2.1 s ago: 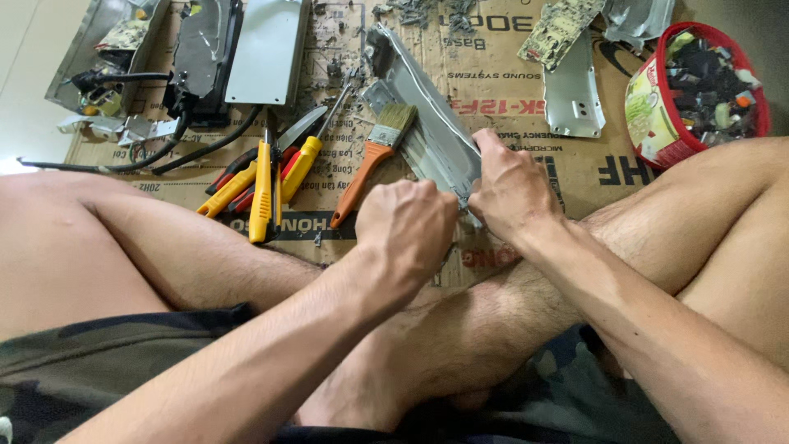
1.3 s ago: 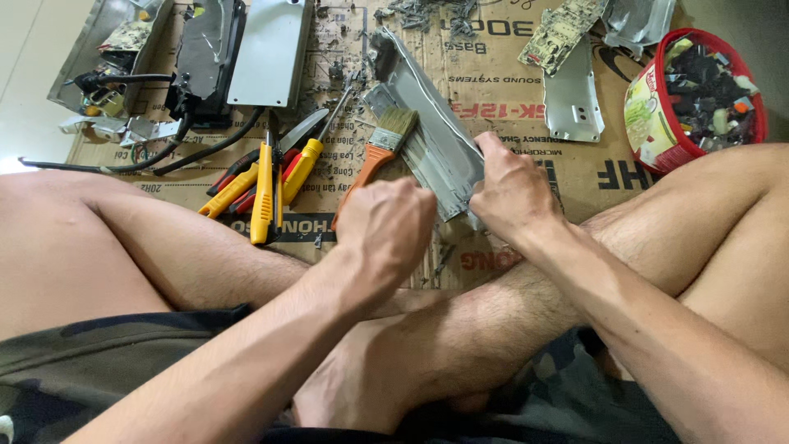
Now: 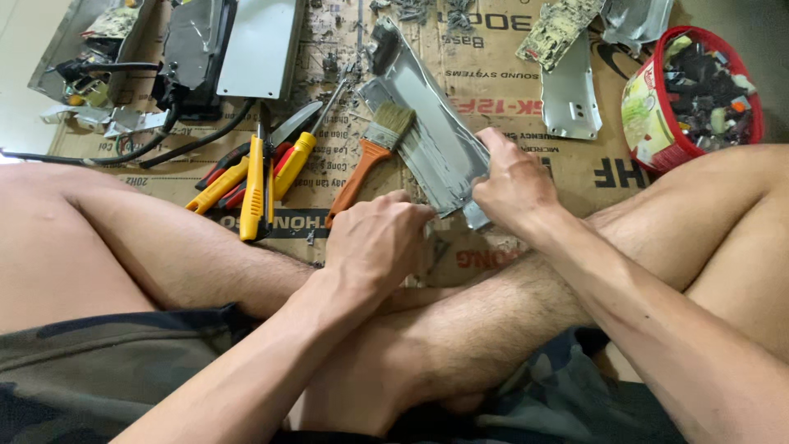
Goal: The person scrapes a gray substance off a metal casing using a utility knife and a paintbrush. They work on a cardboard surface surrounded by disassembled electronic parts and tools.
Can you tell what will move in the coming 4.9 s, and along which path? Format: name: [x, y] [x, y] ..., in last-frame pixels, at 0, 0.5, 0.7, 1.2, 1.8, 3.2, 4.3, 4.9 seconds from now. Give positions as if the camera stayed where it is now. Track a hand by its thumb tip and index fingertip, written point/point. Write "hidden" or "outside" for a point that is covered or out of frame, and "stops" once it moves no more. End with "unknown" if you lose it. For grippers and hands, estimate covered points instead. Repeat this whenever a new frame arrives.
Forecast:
gray-coated metal casing: [428, 126] [428, 127] [425, 123] [426, 123] [428, 126] [447, 124] [457, 127] [426, 116]
yellow-handled knife with long blade: [244, 166] [244, 166] [244, 166] [244, 166] [244, 166] [285, 99] [289, 119] [336, 163]
left hand: [412, 237]/[423, 238] [415, 243]/[425, 242] [413, 223]/[423, 231] [420, 227]/[423, 230] [406, 194]/[406, 200] [274, 126]/[271, 138] [277, 146]/[266, 136] [385, 161]/[374, 163]
right hand: [483, 190]/[472, 148] [488, 188]/[474, 148] [487, 187]/[474, 144] [484, 188]/[473, 145] [486, 186]/[474, 145] [474, 162]/[483, 172] [499, 164]/[504, 143] [485, 154]/[464, 112]

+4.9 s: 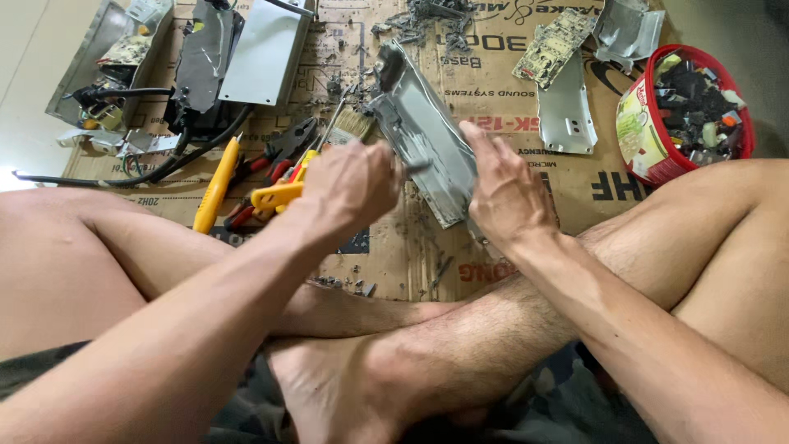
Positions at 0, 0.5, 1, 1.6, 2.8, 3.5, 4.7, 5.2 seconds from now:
yellow-handled knife with long blade: [339, 183] [354, 239] [343, 239] [357, 255] [352, 255] [358, 226] [361, 215] [351, 225]
left hand: [387, 179]/[376, 180] [412, 215]/[402, 229] [394, 219]/[379, 232] [415, 230]/[395, 249] [403, 228]/[393, 244] [403, 218]/[384, 237] [404, 221]/[398, 233] [404, 203]/[394, 216]
right hand: [483, 171]/[461, 131] [483, 182]/[463, 133] [477, 177]/[449, 132] [473, 175]/[446, 133] [473, 189]/[442, 129] [479, 194]/[452, 132] [477, 191]/[450, 126] [482, 190]/[457, 125]

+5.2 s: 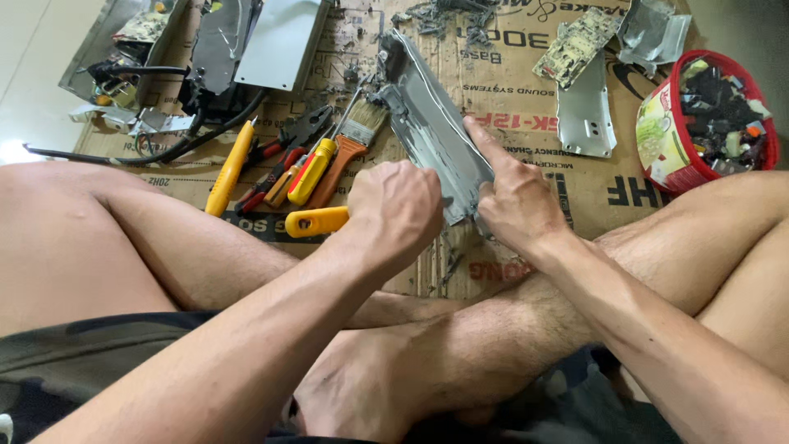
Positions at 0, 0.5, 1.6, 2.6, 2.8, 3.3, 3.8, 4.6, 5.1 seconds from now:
gray-coated metal casing: [435, 130] [437, 133] [451, 147] [468, 165] [467, 165] [466, 166] stops
yellow-handled knife with long blade: [364, 216] [369, 210] [361, 224] [316, 188] [326, 197] [343, 206] [324, 198] [341, 214] [342, 219]
left hand: [418, 197]/[406, 209] [426, 209]/[404, 212] [424, 216]/[418, 229] [361, 151]/[363, 163] [377, 166]/[373, 181] [408, 193]/[400, 208] [375, 175]/[369, 180] [391, 185]/[387, 195] [395, 191]/[390, 196]
right hand: [499, 188]/[478, 120] [496, 191]/[475, 121] [513, 206]/[487, 145] [508, 206]/[517, 192] [505, 204]/[524, 195] [506, 203]/[521, 193] [504, 206]/[522, 202] [512, 200]/[522, 196] [508, 205]/[520, 203]

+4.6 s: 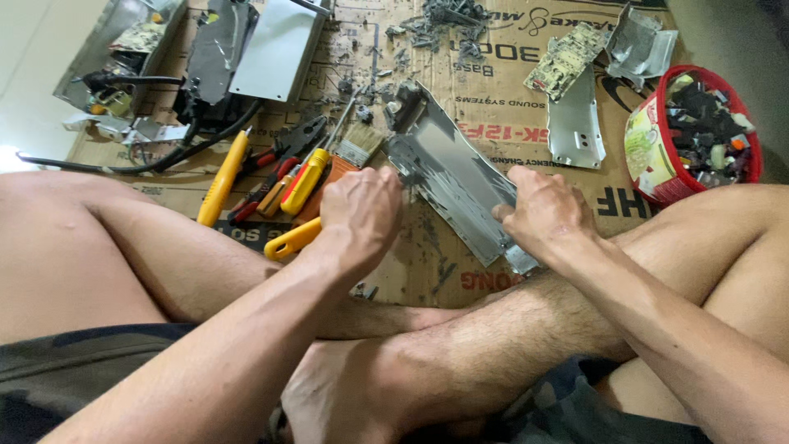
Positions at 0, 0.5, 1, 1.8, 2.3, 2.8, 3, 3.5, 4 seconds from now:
yellow-handled knife with long blade: [333, 222] [334, 226] [325, 226] [326, 224] [338, 237] [340, 244] [337, 241] [340, 232] [368, 229]
left hand: [383, 192]/[379, 203] [387, 199]/[382, 204] [382, 193]/[369, 195] [381, 207]/[376, 211] [389, 203]/[383, 214] [394, 214]/[389, 221] [384, 207]/[378, 212] [396, 205]/[391, 218] [427, 221]/[415, 232]

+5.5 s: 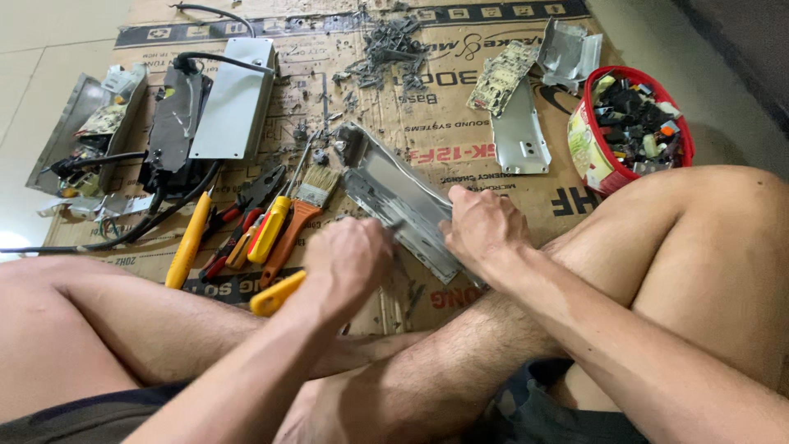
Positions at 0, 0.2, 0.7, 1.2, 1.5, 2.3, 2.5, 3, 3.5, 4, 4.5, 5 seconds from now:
gray-coated metal casing: [401, 200] [400, 200] [400, 203] [398, 201] [389, 201] [387, 192] [386, 192] [385, 194] [390, 198] [390, 209] [396, 207] [398, 204]
yellow-handled knife with long blade: [320, 271] [325, 273] [340, 296] [327, 275] [327, 274] [333, 257] [342, 246] [328, 241] [346, 252] [330, 273] [312, 255] [290, 269]
left hand: [375, 238]/[371, 258] [380, 244]/[372, 264] [385, 257]/[386, 279] [365, 228]/[362, 257] [362, 234]/[357, 251] [372, 236]/[351, 255] [370, 225]/[357, 250] [357, 232]/[344, 245] [383, 242]/[356, 260] [374, 267]/[363, 280] [368, 232]/[362, 252] [361, 249]/[362, 271]
right hand: [468, 228]/[458, 225] [466, 230]/[457, 227] [458, 225]/[457, 224] [452, 231]/[454, 224] [453, 223]/[452, 222] [442, 222]/[438, 216] [441, 226]/[436, 229] [440, 226]/[436, 226] [446, 223]/[443, 229] [439, 243]/[442, 236] [456, 231]/[446, 226] [444, 229]/[445, 226]

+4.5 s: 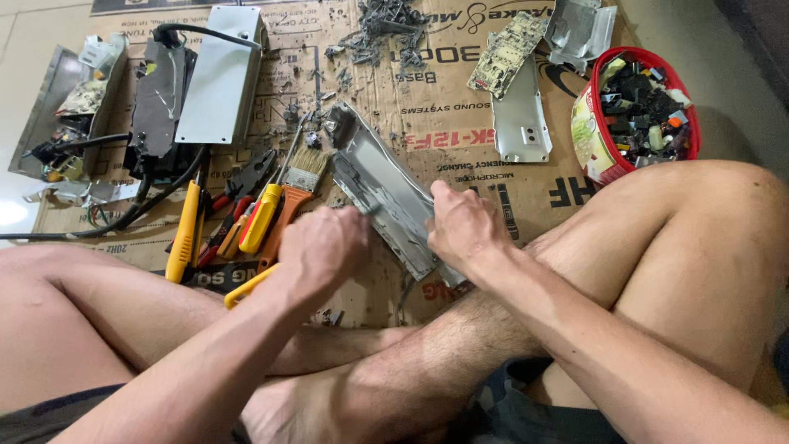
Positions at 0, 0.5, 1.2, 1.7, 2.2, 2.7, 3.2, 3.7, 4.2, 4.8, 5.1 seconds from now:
gray-coated metal casing: [388, 195] [391, 191] [391, 189] [408, 170] [408, 176] [403, 172] [403, 176] [403, 173] [409, 173] [399, 193] [401, 197]
orange-handled paintbrush: [292, 200] [292, 200] [292, 200] [292, 200] [305, 193] [392, 244] [315, 181] [379, 214] [325, 167] [267, 171] [267, 171]
yellow-handled knife with long blade: [296, 259] [274, 273] [295, 306] [216, 261] [290, 302] [290, 302] [290, 302] [290, 302] [290, 302] [294, 298] [291, 279]
left hand: [359, 221]/[354, 240] [352, 239]/[354, 260] [379, 281]/[361, 286] [285, 217]/[272, 223] [294, 227]/[273, 227] [377, 241]/[377, 255] [311, 199]/[321, 186] [359, 212]/[368, 207] [313, 178]/[323, 179] [304, 290]/[309, 274] [310, 256]/[314, 261]
right hand: [450, 221]/[440, 215] [437, 218]/[439, 214] [436, 222]/[442, 206] [452, 199]/[455, 192] [450, 210]/[454, 203] [452, 213]/[454, 200] [450, 213]/[454, 209] [453, 215]/[453, 208] [451, 212]/[454, 205] [469, 207]/[455, 199] [450, 215]/[461, 193]

